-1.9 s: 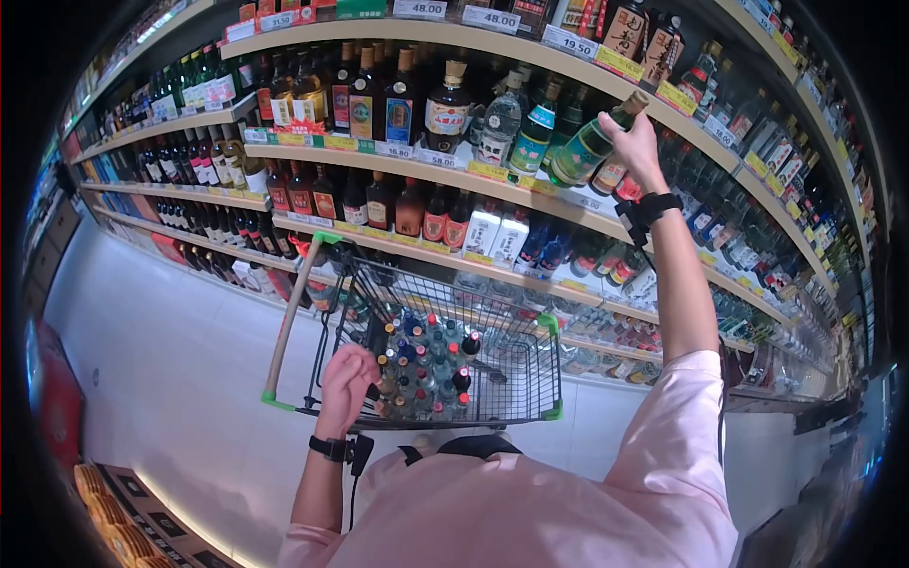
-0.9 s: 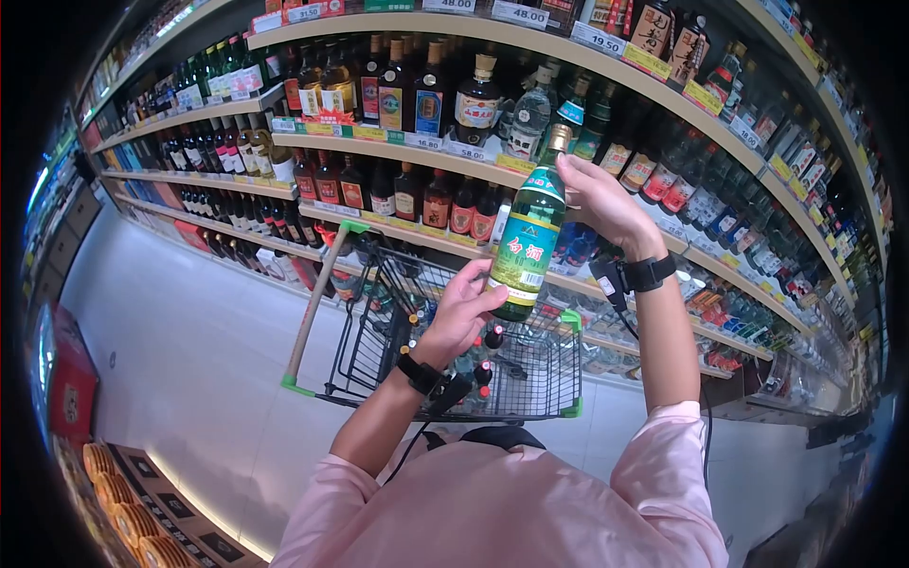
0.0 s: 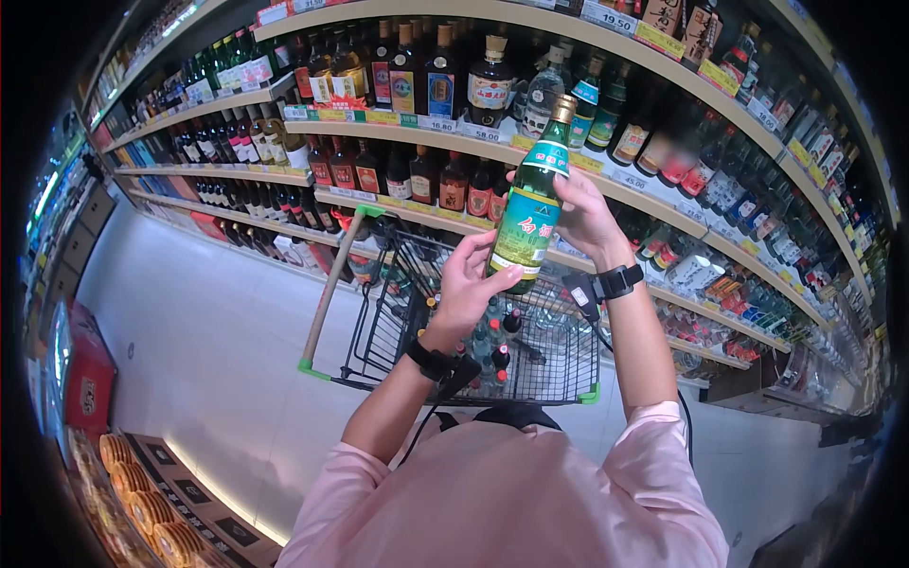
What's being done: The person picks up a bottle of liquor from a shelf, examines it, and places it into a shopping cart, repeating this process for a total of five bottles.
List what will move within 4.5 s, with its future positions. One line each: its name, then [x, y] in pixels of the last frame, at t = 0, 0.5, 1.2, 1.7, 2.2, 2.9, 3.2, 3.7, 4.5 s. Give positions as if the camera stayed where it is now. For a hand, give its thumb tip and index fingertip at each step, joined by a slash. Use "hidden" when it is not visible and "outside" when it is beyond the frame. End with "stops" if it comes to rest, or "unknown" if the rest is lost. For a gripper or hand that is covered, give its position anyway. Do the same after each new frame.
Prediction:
green liquor bottle with gold cap: [530, 210] [495, 207] [530, 232] [555, 277] [574, 330] [528, 379] [526, 386] [517, 384] [516, 390]
left hand: [518, 271]/[501, 233] [459, 242]/[509, 249] [512, 292]/[491, 260] [533, 324]/[507, 277] [457, 346]/[453, 329] [414, 377]/[410, 368] [402, 377]/[399, 369] [401, 371]/[400, 366] [417, 351]/[419, 346]
right hand: [557, 176]/[529, 164] [551, 185]/[539, 179] [555, 161]/[548, 161] [567, 233]/[573, 229] [574, 321]/[587, 314] [534, 373]/[538, 368] [527, 380]/[530, 375] [515, 386]/[519, 380] [538, 359]/[538, 359]

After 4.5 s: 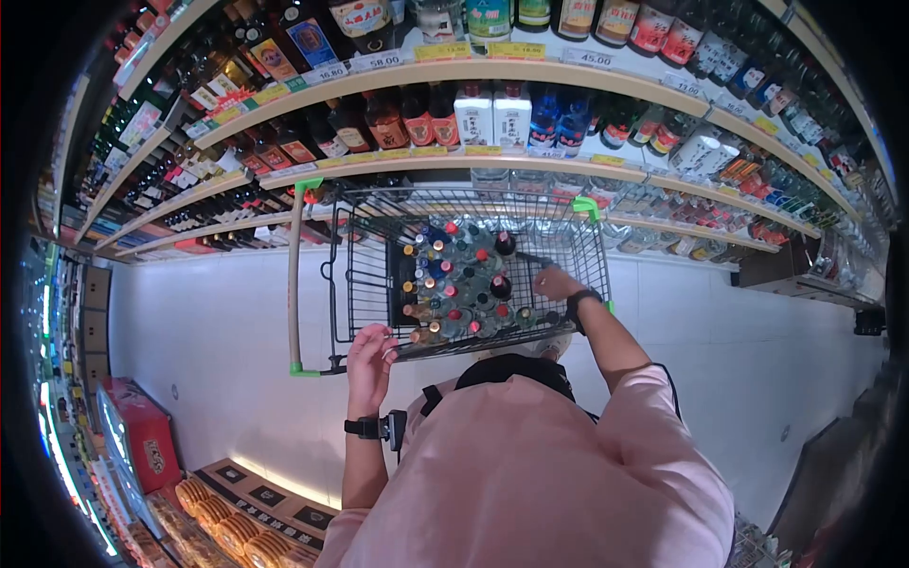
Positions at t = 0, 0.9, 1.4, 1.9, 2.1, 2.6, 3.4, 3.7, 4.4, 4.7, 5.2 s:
green liquor bottle with gold cap: [487, 17] [487, 17] outside outside [504, 2] outside [464, 189] [437, 192] [439, 205] [395, 235] [442, 234]
left hand: [378, 336]/[380, 329] [375, 313]/[379, 307] [343, 337]/[341, 331] [335, 349]/[331, 338] [335, 337]/[333, 325] [358, 309]/[361, 290] [434, 281]/[437, 235] [399, 287]/[410, 237] [406, 323]/[412, 254] [346, 303]/[422, 290] [435, 341]/[410, 278]
right hand: [535, 289]/[536, 288] [532, 63]/[528, 50] outside outside outside outside [472, 125]/[454, 123] [458, 115]/[428, 129] [451, 130]/[407, 143] [374, 203]/[362, 170] [373, 197]/[375, 173]

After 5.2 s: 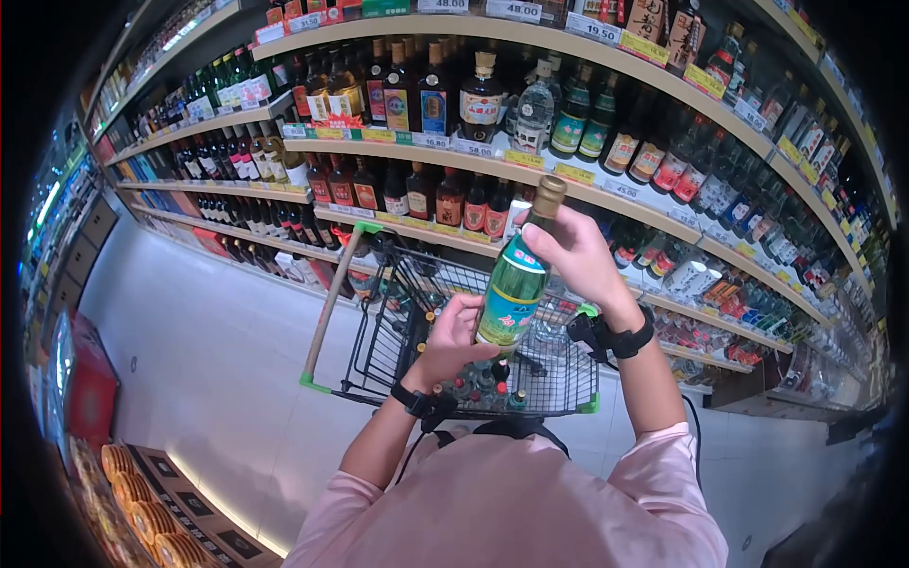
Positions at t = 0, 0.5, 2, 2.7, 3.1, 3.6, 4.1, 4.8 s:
green liquor bottle with gold cap: [517, 281] [535, 293] [552, 351] [532, 378] [516, 380] [500, 386] [509, 384] [509, 384]
left hand: [498, 353]/[486, 306] [506, 343]/[483, 304] [455, 364]/[454, 347] [435, 390]/[434, 384] [422, 389]/[422, 386] [450, 379]/[448, 376] [519, 363]/[518, 361] [449, 380]/[449, 372]
right hand: [527, 228]/[516, 220] [580, 261]/[566, 246] [567, 338]/[578, 329] [539, 368]/[549, 360] [526, 373]/[532, 367] [514, 378]/[517, 368] [556, 359]/[555, 359] [590, 386]/[593, 376]

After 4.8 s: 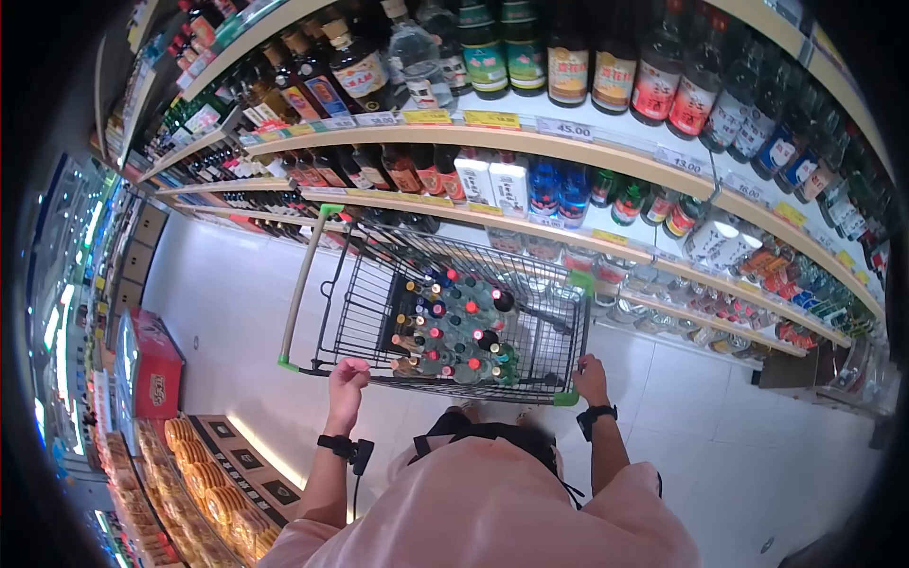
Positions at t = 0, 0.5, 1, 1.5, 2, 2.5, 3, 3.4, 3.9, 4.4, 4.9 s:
wire shopping cart with green corners: [449, 315] [444, 310] [448, 312] [435, 317] [416, 315] [393, 302] [376, 291] [369, 285] [357, 283] stops
left hand: [365, 373]/[364, 366] [279, 348]/[274, 333] [287, 354]/[284, 330] [281, 362]/[281, 342] [265, 354]/[266, 335] [277, 356]/[262, 336] [309, 377]/[301, 359] [319, 338]/[320, 330] [305, 301]/[304, 300] [294, 286]/[294, 284] [296, 304]/[295, 302]
right hand: [575, 373]/[581, 361] [557, 398]/[571, 386] [510, 408]/[522, 395] [494, 406]/[503, 398] [463, 400]/[477, 386] [485, 394]/[501, 368] [462, 374]/[465, 360] [451, 362]/[455, 355] [435, 334]/[437, 335] [398, 83]/[434, 57] [395, 68]/[430, 35]

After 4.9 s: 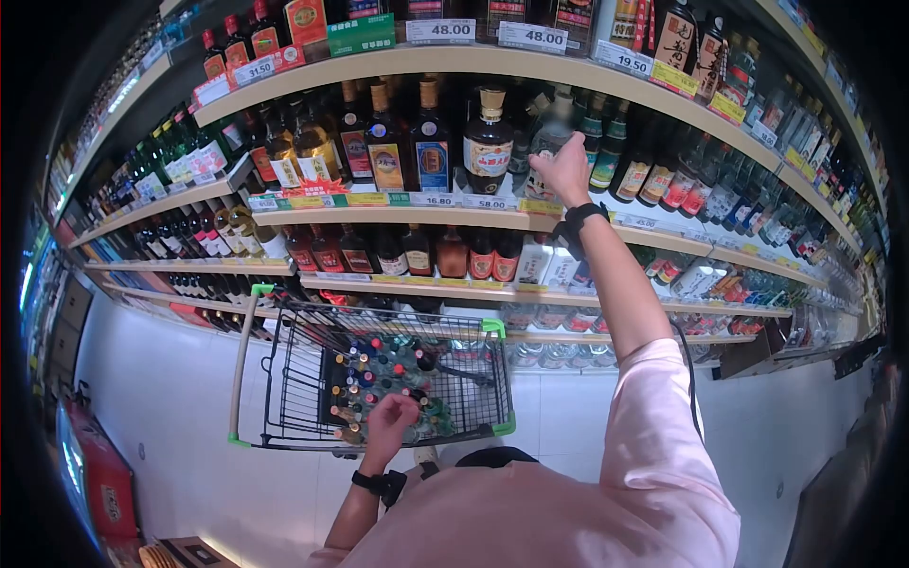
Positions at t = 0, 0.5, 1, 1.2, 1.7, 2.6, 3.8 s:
clear liquor bottle with white cap: [550, 146] [564, 145] [555, 244] [543, 267] [534, 294] [348, 326] [341, 365]
left hand: [415, 408]/[413, 405] [448, 418]/[446, 410] [473, 384]/[470, 373] [478, 383]/[472, 372] [478, 382]/[469, 361] [338, 380]/[348, 341] [339, 404]/[329, 354]
right hand: [535, 157]/[571, 137] [547, 163]/[584, 121] [535, 275]/[585, 215] [526, 296]/[576, 238] [523, 325]/[556, 261] [361, 282]/[365, 279] [326, 321]/[338, 320]

